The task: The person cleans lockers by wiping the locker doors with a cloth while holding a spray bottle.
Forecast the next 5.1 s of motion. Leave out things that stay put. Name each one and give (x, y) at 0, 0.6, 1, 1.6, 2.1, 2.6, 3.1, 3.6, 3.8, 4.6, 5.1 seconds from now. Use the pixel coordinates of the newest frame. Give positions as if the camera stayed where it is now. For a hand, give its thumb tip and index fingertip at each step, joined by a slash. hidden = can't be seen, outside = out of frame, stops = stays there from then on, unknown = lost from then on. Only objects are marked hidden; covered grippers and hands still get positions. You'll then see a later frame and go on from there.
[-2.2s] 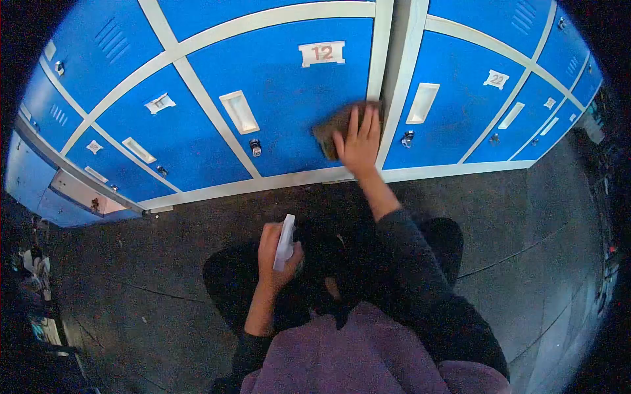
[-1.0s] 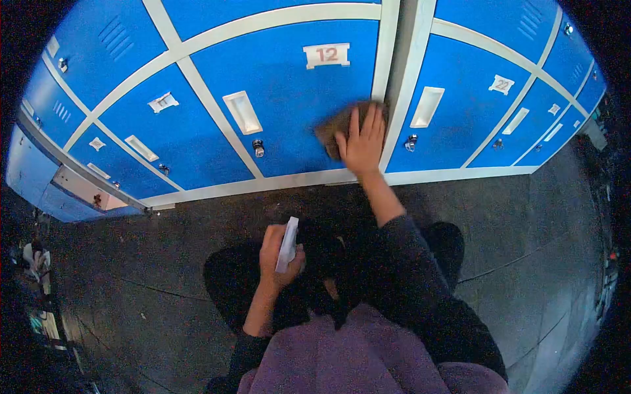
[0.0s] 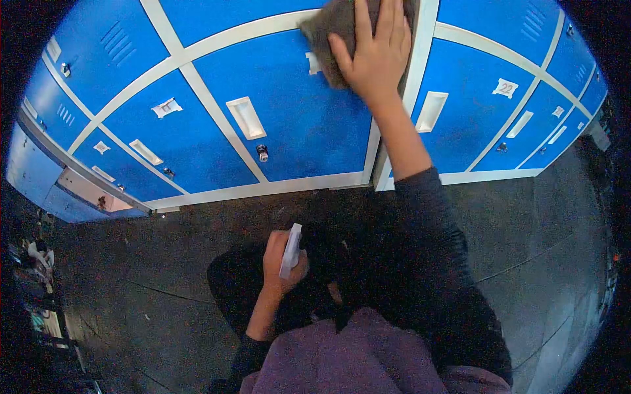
brown cleaning cloth: (353, 37) (356, 175) (362, 57) (351, 161) (355, 80) (353, 81) (354, 167) (347, 46) (354, 105) (352, 25) (353, 127)
right hand: (334, 37)/outside (347, 185)/(362, 163) (340, 56)/(372, 20) (343, 171)/(348, 149) (337, 86)/(347, 50) (337, 86)/(354, 54) (347, 178)/(356, 153) (339, 32)/outside (339, 109)/(354, 80) (338, 7)/outside (348, 131)/(353, 109)

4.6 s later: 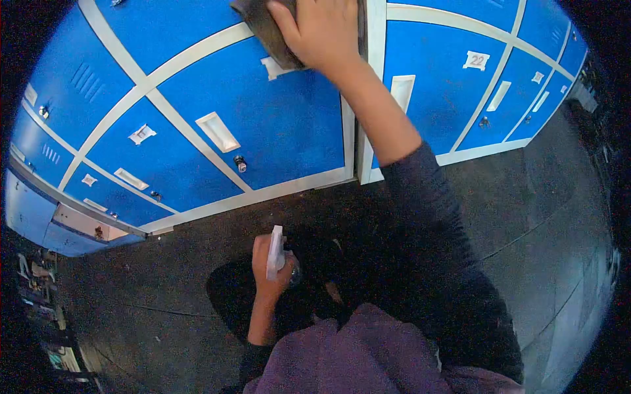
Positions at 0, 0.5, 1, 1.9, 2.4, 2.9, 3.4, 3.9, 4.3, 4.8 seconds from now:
brown cleaning cloth: (296, 25) (322, 125) (347, 227) (349, 228) (346, 231) (350, 193) (177, 32) (305, 166) (275, 118) (267, 81)
clear spray bottle with white trigger: (281, 260) (284, 262) (274, 271) (245, 277) (258, 287) (243, 277) (246, 273) (251, 272) stops
left hand: (286, 254)/(279, 238) (291, 255)/(282, 238) (279, 262)/(254, 235) (250, 266)/(205, 231) (262, 270)/(224, 236) (250, 268)/(211, 241) (254, 265)/(220, 239) (257, 265)/(228, 238) (254, 263)/(224, 236) (259, 265)/(230, 237)
right hand: (279, 10)/outside (319, 129)/(319, 107) (344, 213)/(343, 206) (350, 214)/(345, 213) (346, 215)/(340, 216) (344, 174)/(344, 166) (162, 30)/outside (305, 179)/(284, 173) (278, 125)/(255, 105) (252, 98)/(249, 55)

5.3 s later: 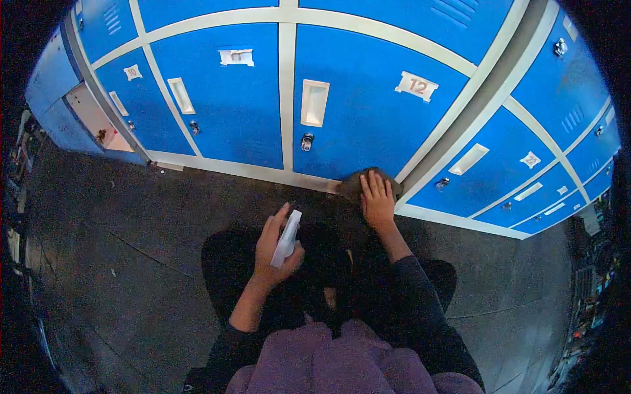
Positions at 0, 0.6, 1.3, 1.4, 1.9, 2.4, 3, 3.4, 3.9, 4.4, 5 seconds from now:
brown cleaning cloth: (369, 186) (448, 65) (370, 134) (382, 91) (363, 115) (351, 166) (352, 106) (337, 180) (406, 43) (366, 173) (424, 75)
right hand: (364, 192)/(365, 172) (418, 54)/(466, 35) (364, 144)/(355, 116) (373, 97)/(377, 61) (351, 128)/(342, 97) (348, 175)/(329, 157) (342, 117)/(336, 83) (329, 189)/(313, 175) (391, 47)/(411, 6) (363, 179)/(364, 156) (410, 71)/(448, 42)

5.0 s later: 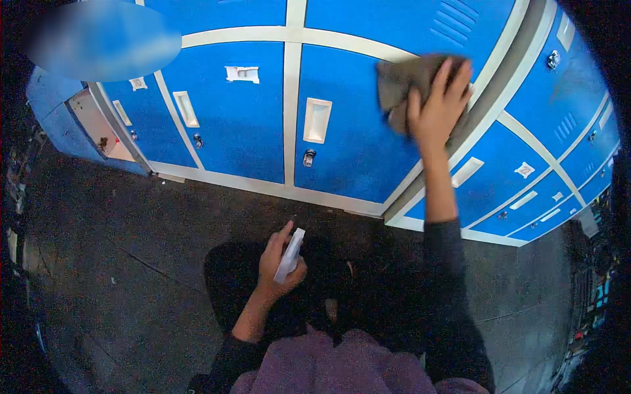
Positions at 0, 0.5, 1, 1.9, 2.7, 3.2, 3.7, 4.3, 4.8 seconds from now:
brown cleaning cloth: (422, 94) (373, 143) (363, 162) (349, 197) (352, 120) (353, 192) (417, 82) (361, 227) (398, 250)
clear spray bottle with white trigger: (292, 264) (293, 262) (290, 266) (292, 262) (287, 260) (288, 262) (297, 258) (301, 264) (304, 246)
left hand: (299, 260)/(288, 222) (300, 257)/(292, 220) (298, 261)/(289, 224) (299, 260)/(288, 221) (296, 257)/(285, 220) (296, 259)/(285, 222) (305, 256)/(295, 218) (307, 258)/(298, 219) (313, 233)/(290, 183)
right hand: (409, 90)/(445, 62) (365, 155)/(359, 125) (361, 168)/(342, 147) (343, 206)/(328, 193) (346, 130)/(347, 96) (350, 198)/(339, 181) (406, 79)/(437, 52) (370, 231)/(369, 210) (394, 234)/(401, 227)

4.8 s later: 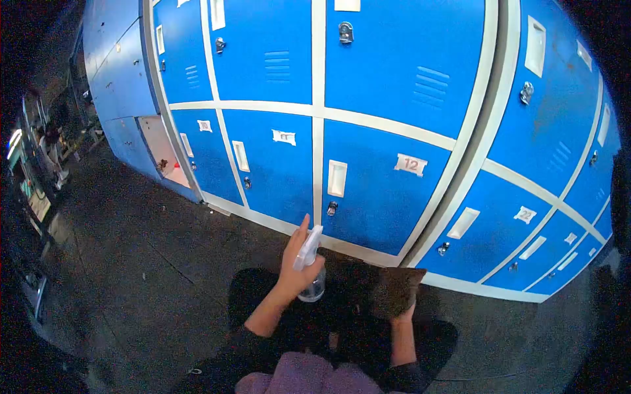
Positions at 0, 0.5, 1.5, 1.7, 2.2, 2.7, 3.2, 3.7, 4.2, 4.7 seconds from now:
brown cleaning cloth: (397, 292) (358, 192) (342, 201) (336, 208) (345, 225) (343, 213) (349, 215) (346, 211) (350, 230) (339, 217)
clear spray bottle with white trigger: (310, 266) (299, 268) (311, 281) (311, 282) (307, 284) (313, 289) (308, 288) (311, 290) (308, 292) (305, 284)
left hand: (318, 258)/(306, 218) (307, 275)/(294, 238) (316, 284)/(307, 245) (317, 285)/(308, 246) (315, 285)/(307, 248) (319, 289)/(314, 253) (315, 286)/(310, 253) (317, 289)/(312, 254) (315, 291)/(309, 257) (312, 285)/(306, 251)
right hand: (395, 277)/(402, 272) (358, 202)/(346, 183) (336, 202)/(332, 190) (337, 209)/(329, 193) (337, 218)/(335, 206) (338, 214)/(333, 199) (331, 208)/(331, 200) (338, 210)/(331, 197) (343, 224)/(338, 211) (342, 218)/(336, 203)

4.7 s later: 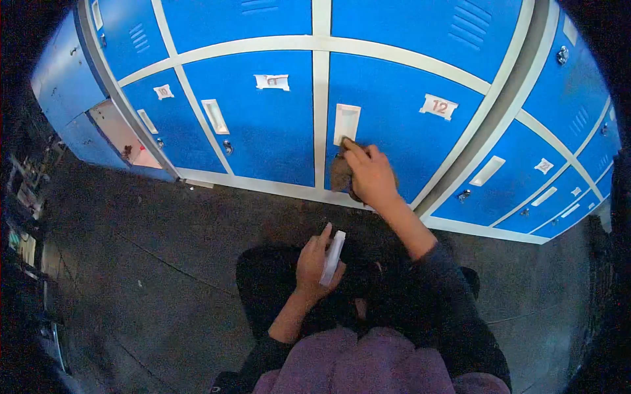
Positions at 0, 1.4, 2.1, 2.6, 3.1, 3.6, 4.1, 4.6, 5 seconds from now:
brown cleaning cloth: (354, 172) (405, 273) (418, 272) (390, 271) (381, 285) (381, 283) (376, 281) (378, 281) (379, 268)
clear spray bottle with white trigger: (332, 264) (387, 318) (326, 311) (318, 267) (318, 274) (332, 302) (326, 299) (327, 298) (325, 288)
left hand: (338, 261)/(326, 224) (387, 323)/(405, 293) (332, 315)/(350, 265) (328, 262)/(339, 225) (326, 275)/(346, 251) (338, 294)/(346, 259) (330, 272)/(328, 259) (332, 273)/(329, 257) (322, 277)/(320, 248)
right hand: (358, 174)/(349, 156) (414, 270)/(395, 265) (476, 263)/(477, 255) (449, 235)/(451, 228) (422, 293)/(421, 285) (409, 262)/(416, 264) (408, 262)/(415, 262) (411, 262)/(414, 262) (430, 260)/(430, 256)

